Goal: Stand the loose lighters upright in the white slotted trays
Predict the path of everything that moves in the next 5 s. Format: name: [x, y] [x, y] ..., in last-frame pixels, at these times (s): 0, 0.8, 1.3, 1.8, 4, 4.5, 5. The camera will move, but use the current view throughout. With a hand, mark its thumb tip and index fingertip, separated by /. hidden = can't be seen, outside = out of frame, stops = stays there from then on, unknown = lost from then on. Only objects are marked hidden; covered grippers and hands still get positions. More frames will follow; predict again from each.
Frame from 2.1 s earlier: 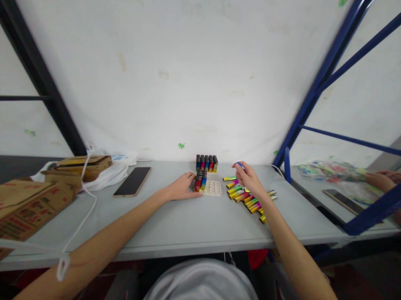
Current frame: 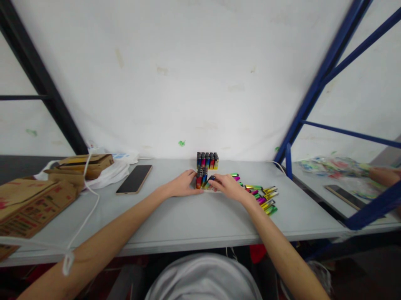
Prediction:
green and gold lighter: [234, 175] [234, 175] [234, 175] [234, 175] [226, 174] [223, 175] [221, 176]
right hand: [209, 181]/[213, 187] [203, 183]/[205, 181] [204, 183]/[205, 183] [207, 185]/[210, 188] [222, 165]/[225, 179] [219, 164]/[221, 180] [220, 170]/[221, 183]

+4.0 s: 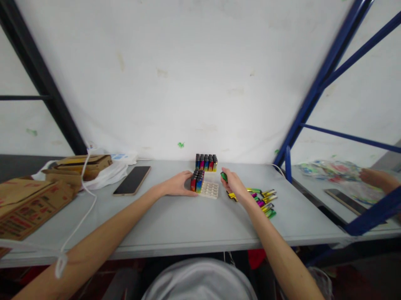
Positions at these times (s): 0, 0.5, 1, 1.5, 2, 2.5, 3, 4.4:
green and gold lighter: [224, 177] [221, 178] [220, 179] [219, 170] [213, 181] [212, 181] [208, 177] [208, 177]
pink and gold lighter: [233, 181] [233, 181] [233, 181] [233, 181] [233, 181] [233, 181] [233, 181] [228, 168]
left hand: [198, 196]/[197, 181] [198, 196]/[198, 181] [198, 195]/[198, 180] [198, 196]/[198, 181] [202, 201]/[204, 183] [203, 202]/[205, 182] [199, 196]/[200, 180] [199, 196]/[198, 181]
right hand: [221, 167]/[224, 181] [218, 166]/[220, 182] [219, 172]/[220, 185] [221, 166]/[216, 176] [212, 176]/[212, 176] [211, 184]/[211, 181] [230, 178]/[226, 174] [221, 165]/[223, 176]

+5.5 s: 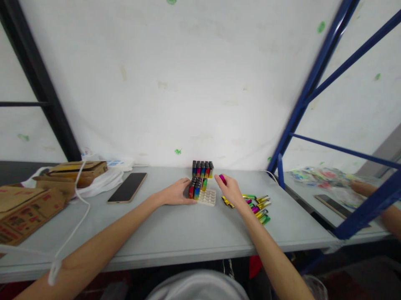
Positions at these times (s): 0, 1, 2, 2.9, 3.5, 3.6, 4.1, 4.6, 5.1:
pink and gold lighter: [223, 179] [206, 188] [204, 185] [204, 185] [204, 185] [204, 185] [204, 185] hidden hidden
green and gold lighter: hidden hidden [229, 197] [226, 180] [225, 177] [225, 180] [222, 181] [207, 189] [204, 189]
right hand: [215, 175]/[220, 185] [207, 188]/[209, 193] [229, 192]/[226, 189] [223, 172]/[223, 179] [217, 173]/[223, 185] [217, 175]/[224, 186] [214, 178]/[218, 185] [207, 185]/[210, 193] [204, 188]/[207, 194]

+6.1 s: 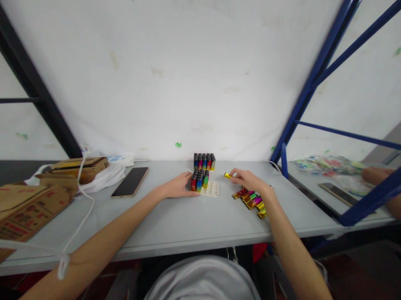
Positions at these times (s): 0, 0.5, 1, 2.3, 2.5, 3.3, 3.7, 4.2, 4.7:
silver and gold lighter: [229, 176] [228, 171] [222, 170] [207, 184] stops
green and gold lighter: [251, 187] [251, 187] [251, 187] [251, 187] [251, 187] [251, 187] [251, 187] [239, 170] [222, 172]
right hand: [231, 180]/[231, 180] [224, 163]/[226, 173] [215, 167]/[224, 178] [206, 181]/[212, 188] [206, 182]/[209, 186] [215, 180]/[216, 184] [251, 186]/[248, 184] [236, 171]/[238, 171] [217, 167]/[218, 176]

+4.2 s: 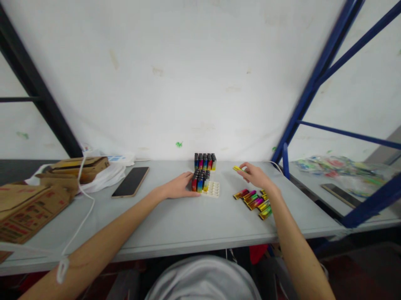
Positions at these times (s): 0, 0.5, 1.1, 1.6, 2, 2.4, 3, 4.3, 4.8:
green and gold lighter: [240, 170] [223, 173] [223, 174] [222, 174] [215, 182] [207, 185] stops
silver and gold lighter: [267, 189] [267, 189] [267, 189] [267, 189] [267, 189] [267, 189] [267, 189] hidden [255, 180]
red and gold lighter: [241, 194] [241, 194] hidden hidden hidden hidden hidden [229, 182] [228, 182]
pink and gold lighter: [256, 203] hidden hidden hidden hidden hidden hidden [237, 193] [237, 193]
green and gold lighter: [266, 214] [266, 214] [266, 214] [266, 214] [266, 214] [266, 214] [266, 214] [243, 203] [251, 202]
right hand: [237, 171]/[238, 171] [218, 167]/[218, 176] [220, 163]/[225, 178] [220, 165]/[221, 182] [207, 177]/[208, 181] [205, 182]/[208, 182] [213, 181]/[217, 187] [241, 188]/[239, 180] [252, 178]/[260, 182]

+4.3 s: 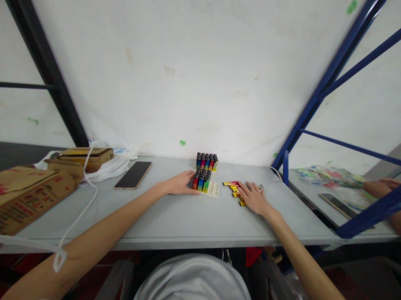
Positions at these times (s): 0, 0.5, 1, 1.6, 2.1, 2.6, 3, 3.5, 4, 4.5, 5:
silver and gold lighter: hidden [255, 184] [249, 181] [244, 167] [229, 169] [223, 174] [218, 179] [213, 179] stops
green and gold lighter: [243, 203] [251, 202] stops
right hand: [240, 190]/[239, 183] [252, 182]/[259, 186] [249, 178]/[253, 180] [239, 162]/[238, 163] [221, 164]/[228, 179] [218, 173]/[223, 183] [216, 172]/[219, 180] [214, 179]/[214, 182] [212, 181]/[212, 183] [220, 177]/[218, 178] [230, 184]/[228, 183]

